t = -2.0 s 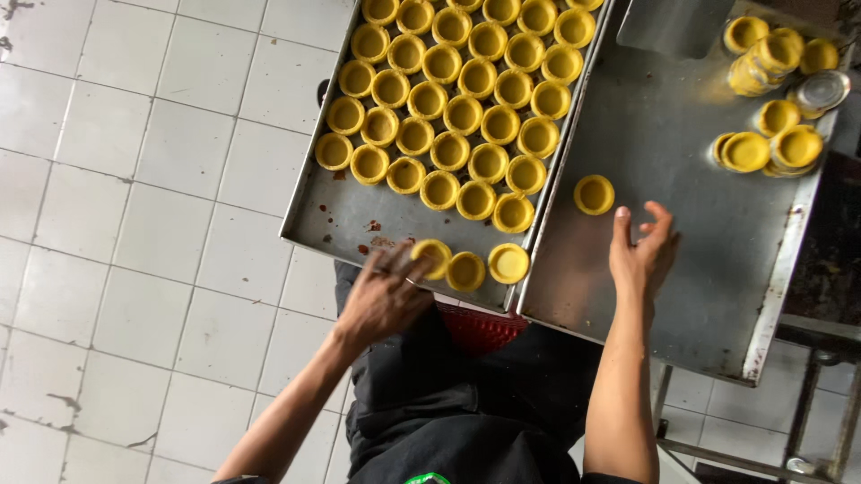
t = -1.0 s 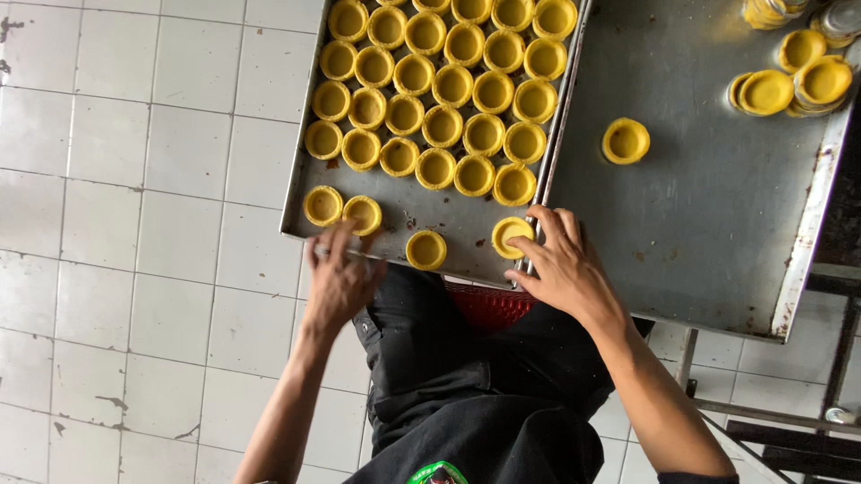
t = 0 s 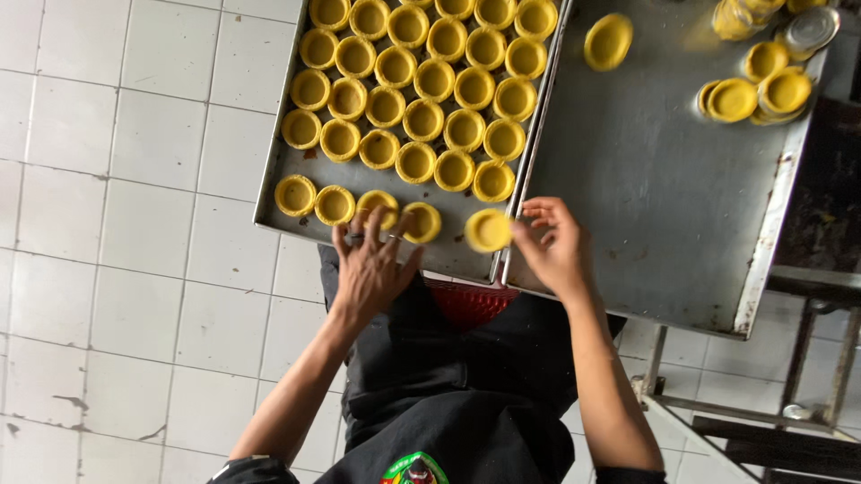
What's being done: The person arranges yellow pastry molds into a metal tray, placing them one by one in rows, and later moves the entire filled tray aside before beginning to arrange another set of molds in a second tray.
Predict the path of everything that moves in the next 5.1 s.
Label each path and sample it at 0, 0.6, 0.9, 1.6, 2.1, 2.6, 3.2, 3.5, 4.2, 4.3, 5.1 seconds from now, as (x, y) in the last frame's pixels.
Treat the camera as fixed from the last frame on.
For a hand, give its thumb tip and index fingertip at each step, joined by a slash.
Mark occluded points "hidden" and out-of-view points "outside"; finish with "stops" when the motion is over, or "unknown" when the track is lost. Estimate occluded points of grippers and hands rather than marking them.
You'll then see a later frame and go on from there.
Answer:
yellow pastry mold: (295, 196) (295, 196) (295, 196) (295, 196) (315, 180) (332, 178) stops
yellow pastry mold: (335, 206) (335, 206) (335, 206) (364, 190) (370, 188) stops
yellow pastry mold: (377, 211) (403, 214) (410, 206) stops
yellow pastry mold: (420, 222) (443, 219) (448, 216) stops
yellow pastry mold: (608, 42) (608, 42) (609, 105) (575, 255) (450, 252) (450, 252) (459, 256) (411, 238) (411, 238) (411, 238) (432, 247)
yellow pastry mold: hidden hidden hidden (599, 89) (599, 89) (582, 212) (588, 235) (506, 219) (476, 259) stops
yellow pastry mold: hidden hidden hidden hidden hidden (621, 83) (621, 83) (621, 83) (621, 83) (619, 91) (577, 262)
left hand: (422, 254)/(411, 221) (453, 267)/(441, 237) (458, 263)/(448, 230) (406, 258)/(393, 202) (366, 232)/(344, 187) (424, 285)/(413, 241) (459, 275)/(447, 249) (463, 285)/(444, 237) (412, 283)/(398, 263) (414, 285)/(401, 263) (481, 297)/(468, 267)
right hand: (510, 230)/(529, 209) (472, 257)/(487, 231) (582, 139)/(596, 119) (586, 254)/(599, 251) (566, 170)/(585, 155) (585, 208)/(597, 195) (594, 240)/(612, 238) (519, 223)/(537, 211) (536, 149)/(544, 142) (583, 112)/(594, 102) (628, 23)/(667, 17)

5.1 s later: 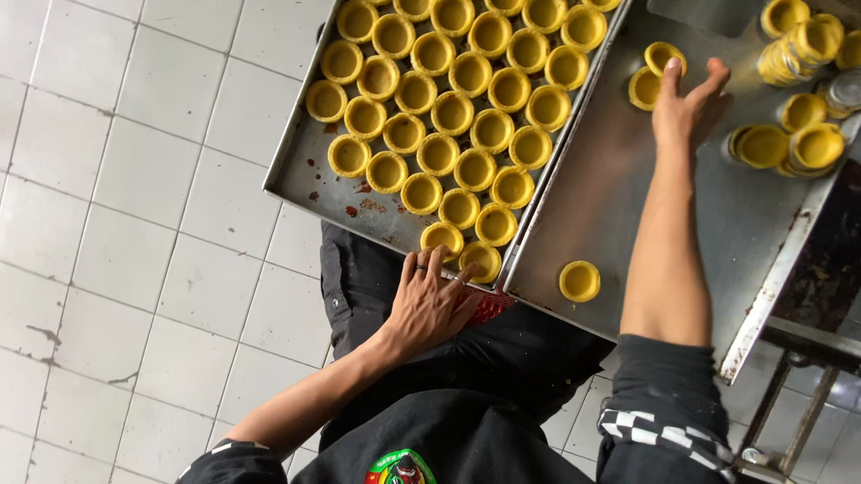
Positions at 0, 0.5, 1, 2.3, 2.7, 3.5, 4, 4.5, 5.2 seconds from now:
yellow pastry mold: (665, 60) (647, 212) (676, 320) stops
yellow pastry mold: hidden hidden (631, 126) (631, 126) (631, 126) (644, 160) (698, 216) (717, 329) (717, 329)
yellow pastry mold: hidden hidden hidden (659, 104) (659, 104) (659, 104) (659, 104) (777, 162) (676, 252)
yellow pastry mold: hidden hidden hidden hidden hidden hidden hidden (662, 102) (643, 177)
left hand: (482, 300)/(475, 268) (465, 290)/(462, 254) (465, 288)/(461, 258) (480, 317)/(478, 281) (486, 321)/(486, 285) (489, 298)/(492, 256) (644, 173)/(676, 123) (617, 254)/(649, 201) (651, 177)/(661, 142)
right hand: (678, 48)/(719, 49) (656, 218)/(654, 224) (460, 213)/(472, 170) (597, 200)/(600, 198) (500, 220)/(516, 186) (616, 167)/(636, 162) (676, 241)/(702, 242) (687, 182)/(726, 156) (641, 229)/(679, 220)

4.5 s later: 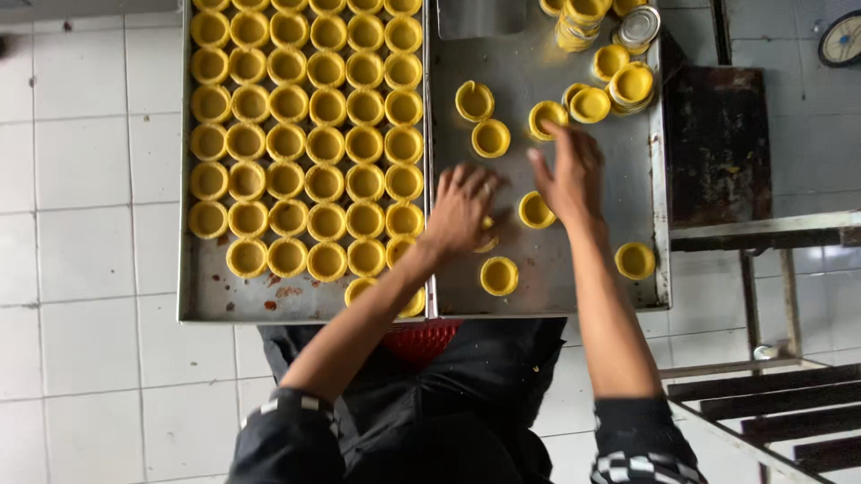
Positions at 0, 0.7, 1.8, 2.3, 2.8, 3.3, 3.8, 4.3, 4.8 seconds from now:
yellow pastry mold: (548, 120) (535, 216) (538, 250) stops
yellow pastry mold: (491, 137) (491, 137) (387, 266) (235, 260) stops
yellow pastry mold: (474, 101) (492, 164) (257, 244) (201, 264) stops
yellow pastry mold: hidden hidden (440, 152) (440, 152) (458, 164) (474, 174) (481, 191) stops
yellow pastry mold: hidden hidden hidden hidden hidden hidden (444, 126) (444, 126) (466, 142)
left hand: (507, 235)/(507, 181) (500, 161)/(492, 131) (258, 276)/(233, 250) (190, 273)/(158, 261) (232, 297)/(192, 274) (299, 309)/(279, 290) (302, 311)/(277, 306) (342, 329)/(310, 307) (340, 334)/(309, 312)
right hand: (528, 153)/(542, 122) (514, 206)/(539, 186) (393, 273)/(410, 245) (249, 305)/(234, 277) (411, 144)/(420, 132) (476, 153)/(484, 136) (325, 256)/(313, 217) (413, 136)/(414, 127) (471, 114)/(488, 112)

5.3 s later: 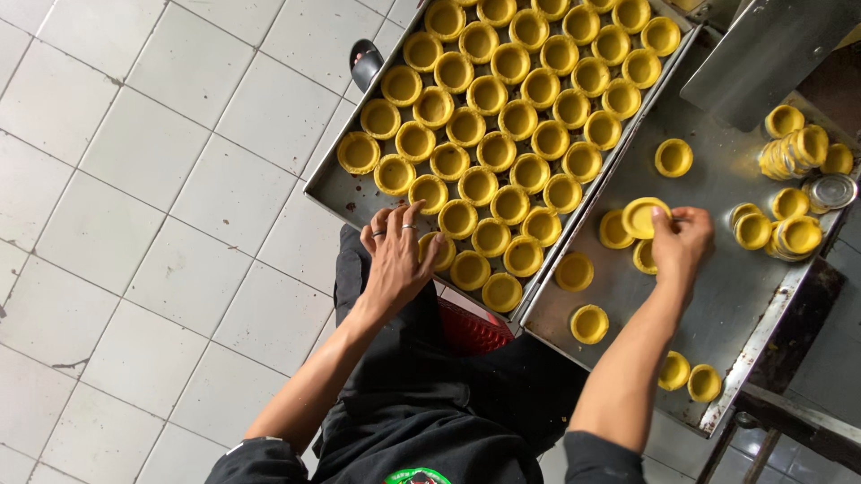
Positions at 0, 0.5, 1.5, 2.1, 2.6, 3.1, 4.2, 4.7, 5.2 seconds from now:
yellow pastry mold: (573, 272) (573, 272) (573, 272) (573, 272) (573, 272) (573, 272) (573, 272) (572, 272) (546, 314)
yellow pastry mold: (655, 329) (655, 329) (655, 329) (655, 329) (655, 329) (655, 329) (655, 329) (636, 343) (622, 358)
yellow pastry mold: (650, 255) (650, 255) (650, 255) (645, 262) (594, 255) (343, 211) (348, 190) stops
yellow pastry mold: (616, 229) (616, 229) (472, 259) (343, 204) (362, 205) (372, 207) stops
yellow pastry mold: (646, 216) (478, 184) (402, 228) stops
left hand: (443, 242)/(423, 206) (406, 256)/(386, 221) (479, 287)/(463, 237) (351, 221)/(335, 200) (389, 254)/(376, 225) (357, 218)/(340, 185) (427, 291)/(411, 264) (571, 369)/(607, 333) (572, 398)/(581, 359)
right hand: (654, 208)/(673, 212) (461, 203)/(465, 184) (499, 272)/(503, 241) (641, 272)/(665, 278) (604, 266)/(620, 266) (392, 247)/(398, 225) (588, 293)/(596, 282) (590, 358)/(605, 355) (637, 378)/(655, 363)

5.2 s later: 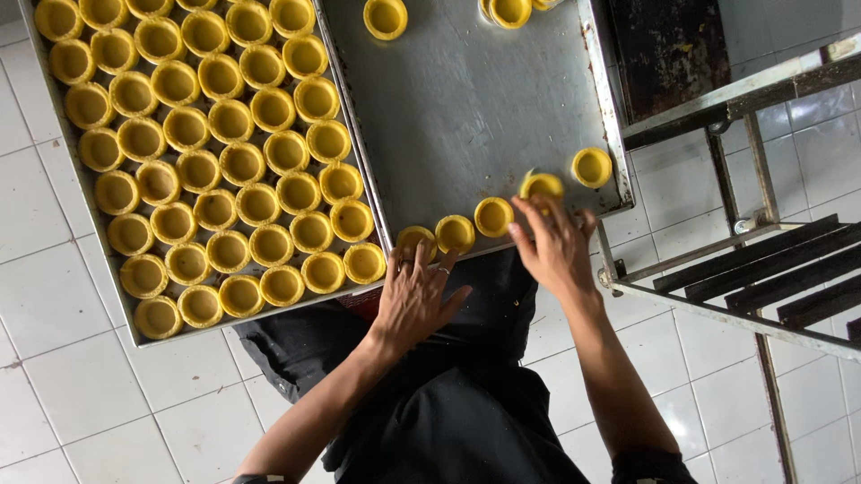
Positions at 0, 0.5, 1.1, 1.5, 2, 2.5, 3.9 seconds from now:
metal tray of pastry molds: (204, 137) (204, 137) (204, 137) (204, 137) (204, 137) (206, 118) (161, 326)
yellow pastry mold: (541, 191) (528, 211) stops
yellow pastry mold: (591, 167) (591, 167) (591, 167) (561, 210) (555, 207) hidden hidden
left hand: (470, 298)/(455, 261) (470, 291)/(449, 258) (464, 294)/(447, 263) (366, 307)/(386, 333) (246, 299)/(271, 267) (243, 301)/(262, 258) outside
right hand: (514, 229)/(515, 205) (493, 237)/(493, 224) (521, 225)/(521, 213) (533, 247)/(533, 223) (435, 162)/(436, 134) (471, 120)/(477, 79) (219, 283)/(188, 279)

